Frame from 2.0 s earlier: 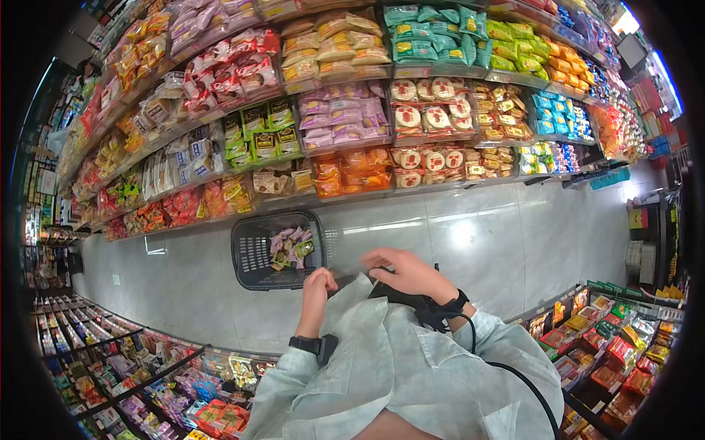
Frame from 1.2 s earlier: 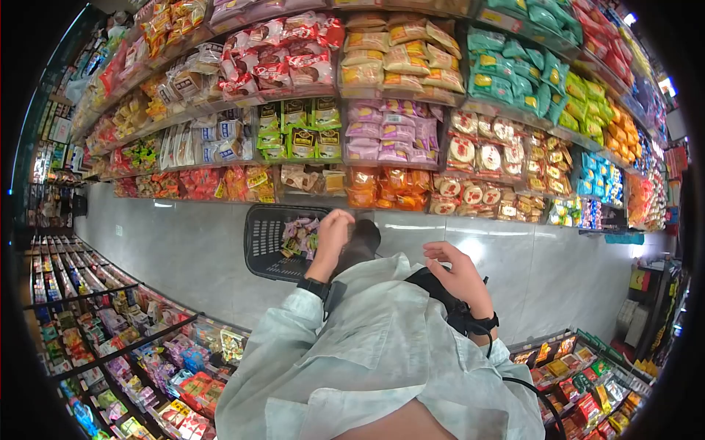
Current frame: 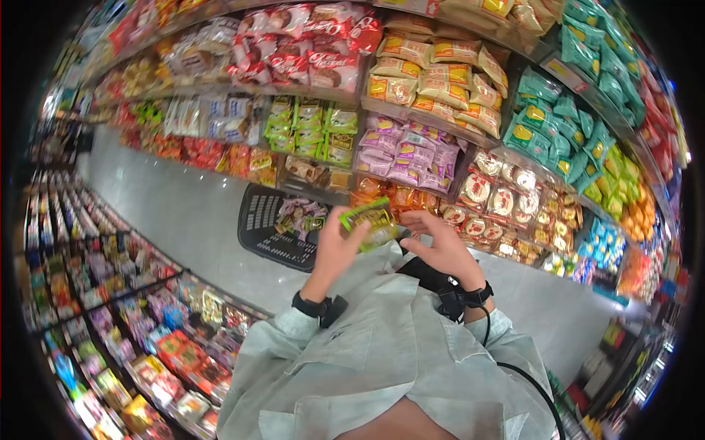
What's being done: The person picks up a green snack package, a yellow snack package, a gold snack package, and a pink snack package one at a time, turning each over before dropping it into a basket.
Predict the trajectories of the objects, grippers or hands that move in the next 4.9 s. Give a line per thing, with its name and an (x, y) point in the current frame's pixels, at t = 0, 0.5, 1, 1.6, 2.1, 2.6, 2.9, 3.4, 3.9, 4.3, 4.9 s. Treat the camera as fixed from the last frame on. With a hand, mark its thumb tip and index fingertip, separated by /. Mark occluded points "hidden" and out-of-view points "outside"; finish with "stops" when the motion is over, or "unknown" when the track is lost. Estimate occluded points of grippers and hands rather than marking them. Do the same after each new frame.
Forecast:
green snack packet with dark label: (370, 222) (397, 280) (347, 318) (324, 362) (374, 385) (410, 392) (406, 399) (347, 404) (294, 388) (287, 352) (264, 332)
left hand: (367, 223)/(358, 216) (405, 294)/(399, 277) (357, 338)/(355, 323) (309, 355)/(309, 349) (357, 373)/(356, 376) (392, 395)/(397, 389) (401, 408)/(403, 399) (346, 416)/(343, 406) (283, 399)/(283, 391) (272, 372)/(273, 364) (266, 345)/(265, 337)
right hand: (407, 240)/(409, 214) (410, 288)/(406, 272) (369, 335)/(366, 320) (343, 378)/(343, 368) (394, 392)/(395, 382) (428, 399)/(427, 392) (417, 406)/(418, 400) (356, 414)/(357, 408) (305, 397)/(305, 391) (299, 361)/(300, 355) (278, 343)/(278, 329)

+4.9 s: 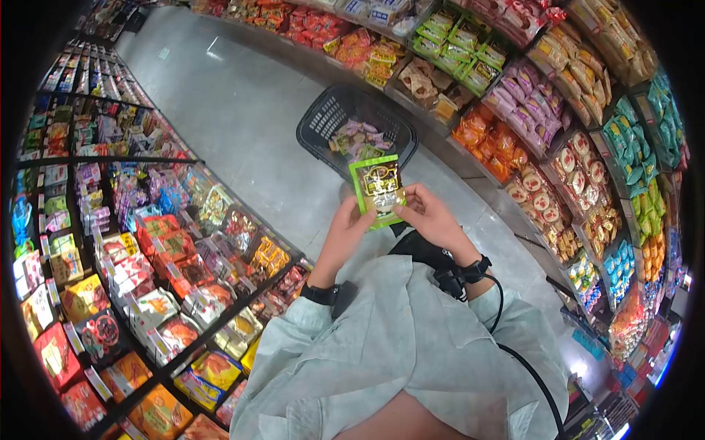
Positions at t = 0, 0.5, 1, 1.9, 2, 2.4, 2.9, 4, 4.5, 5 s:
green snack packet with dark label: (379, 191) (318, 126) (374, 154) (374, 154) (374, 154) (374, 154) (374, 154) hidden hidden hidden
left hand: (373, 210)/(373, 201) (311, 157)/(317, 144) (310, 159)/(316, 156) (334, 205)/(339, 199) (336, 206)/(342, 201) (348, 200)/(352, 195) (361, 172)/(364, 172) (477, 182)/(475, 182) (510, 202)/(507, 200) (514, 194)/(510, 194)
right hand: (397, 209)/(398, 195) (327, 162)/(338, 135) (364, 183)/(370, 171) (429, 250)/(430, 240) (430, 253)/(431, 242) (437, 252)/(439, 242) (444, 232)/(447, 223) (546, 261)/(546, 253) (550, 284)/(551, 277) (558, 283)/(559, 276)

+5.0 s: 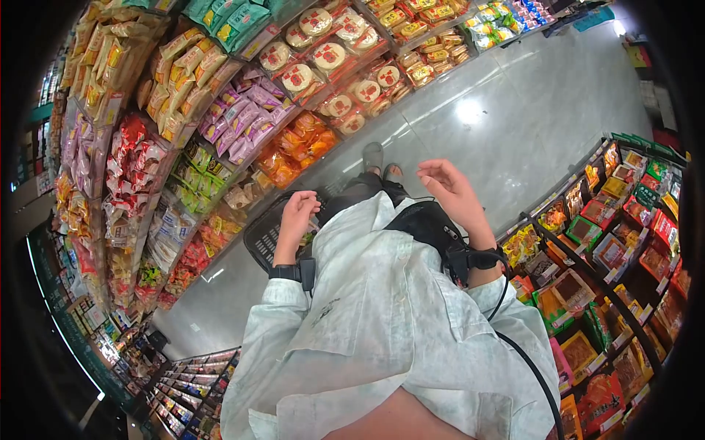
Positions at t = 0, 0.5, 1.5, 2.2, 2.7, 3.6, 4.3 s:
small gold snack packet: hidden hidden hidden hidden hidden (487, 46) (494, 117)
left hand: (311, 199)/(314, 196) (308, 183)/(312, 181) (329, 138)/(331, 138) (435, 85)/(433, 85) (419, 35)/(410, 23) (513, 33)/(496, 24) (516, 125)/(493, 119)
right hand: (425, 179)/(421, 168) (415, 161)/(412, 150) (428, 149)/(429, 136) (547, 116)/(541, 104) (570, 55)/(565, 48) (553, 12)/(542, 7) (517, 107)/(504, 99)

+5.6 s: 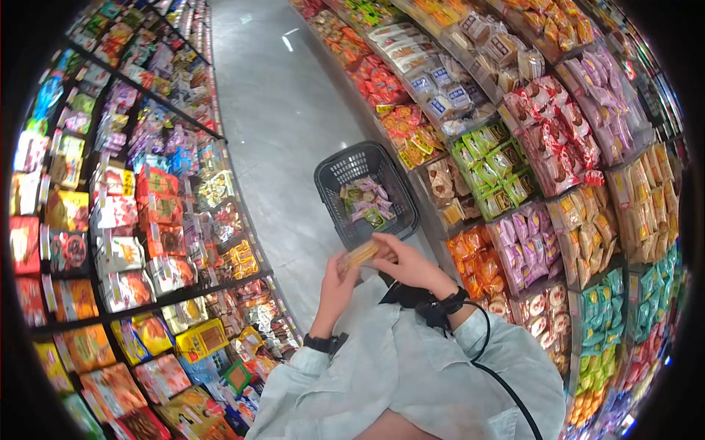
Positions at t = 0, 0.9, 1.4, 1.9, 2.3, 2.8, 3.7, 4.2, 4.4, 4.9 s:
small gold snack packet: (360, 255) (339, 196) hidden hidden hidden hidden hidden hidden hidden hidden
small gold snack packet: hidden hidden hidden hidden hidden hidden (534, 383) (535, 418) (526, 418) (497, 429)
left hand: (354, 267)/(345, 251) (329, 224)/(335, 219) (366, 307)/(373, 302) (312, 276)/(312, 268) (388, 325)/(386, 322) (447, 339)/(443, 338) (529, 389)/(537, 381) (530, 421)/(536, 414) (521, 423)/(526, 414) (491, 426)/(493, 419)
right hand: (377, 263)/(375, 236) (359, 303)/(371, 296) (379, 411)/(389, 407) (313, 390)/(314, 392) (282, 384)/(278, 384) (389, 430)/(388, 428) (540, 430)/(541, 428) (534, 420)/(537, 415) (524, 420)/(528, 415) (498, 431)/(499, 427)

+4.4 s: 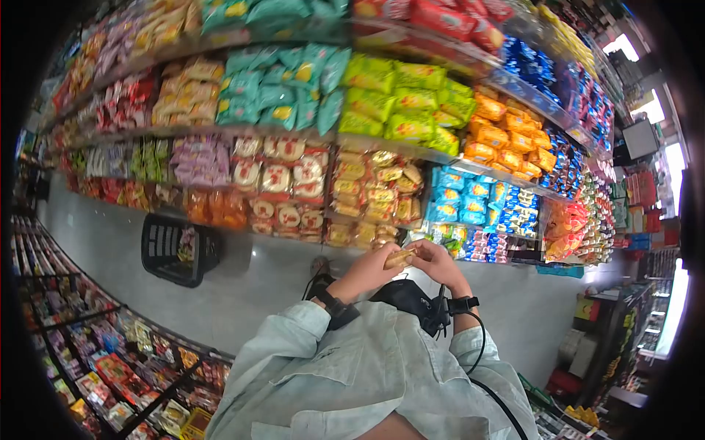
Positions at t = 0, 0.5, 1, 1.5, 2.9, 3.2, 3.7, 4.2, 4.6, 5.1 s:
small gold snack packet: (399, 258) (367, 308) (359, 343) (306, 363) (122, 263) hidden hidden hidden hidden hidden
left hand: (402, 270)/(397, 252) (358, 311)/(356, 300) (353, 352)/(340, 347) (295, 369)/(289, 364) (128, 308)/(130, 302) (169, 338)/(174, 337) (143, 308)/(147, 310) (156, 318)/(158, 319) (162, 308)/(164, 308) (191, 302)/(192, 302)
right hand: (409, 260)/(407, 249) (383, 306)/(384, 299) (371, 329)/(366, 323) (317, 356)/(316, 349) (129, 254)/(134, 250) (153, 229)/(157, 229) (228, 279)/(230, 281) (235, 357)/(240, 356) (274, 377)/(275, 376) (308, 374)/(308, 372)

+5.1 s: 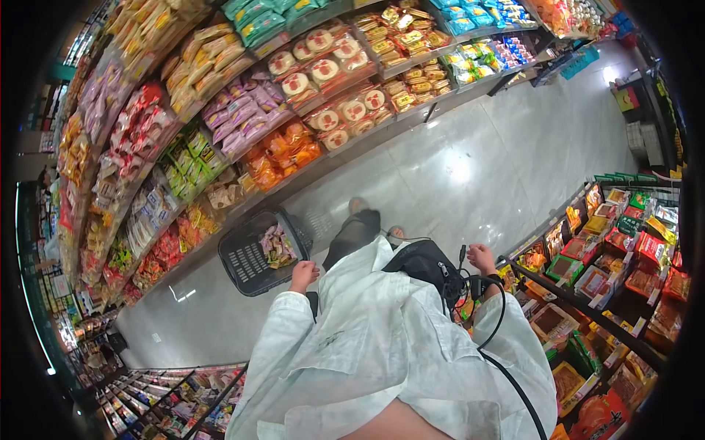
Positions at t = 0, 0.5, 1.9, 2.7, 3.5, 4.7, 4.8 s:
yellow snack packet with red ends: hidden hidden (420, 28) (474, 94) (422, 222) (217, 299) (202, 288)
left hand: (313, 262)/(314, 263) (329, 183)/(331, 188) (412, 30)/(404, 32) (406, 104)/(407, 103) (415, 242)/(405, 232) (220, 321)/(225, 317) (213, 317)/(217, 313)
right hand: (469, 247)/(467, 247) (476, 247)/(476, 249) (431, 16)/(431, 17) (495, 93)/(494, 91) (437, 205)/(434, 202) (213, 277)/(212, 274) (203, 264)/(203, 262)

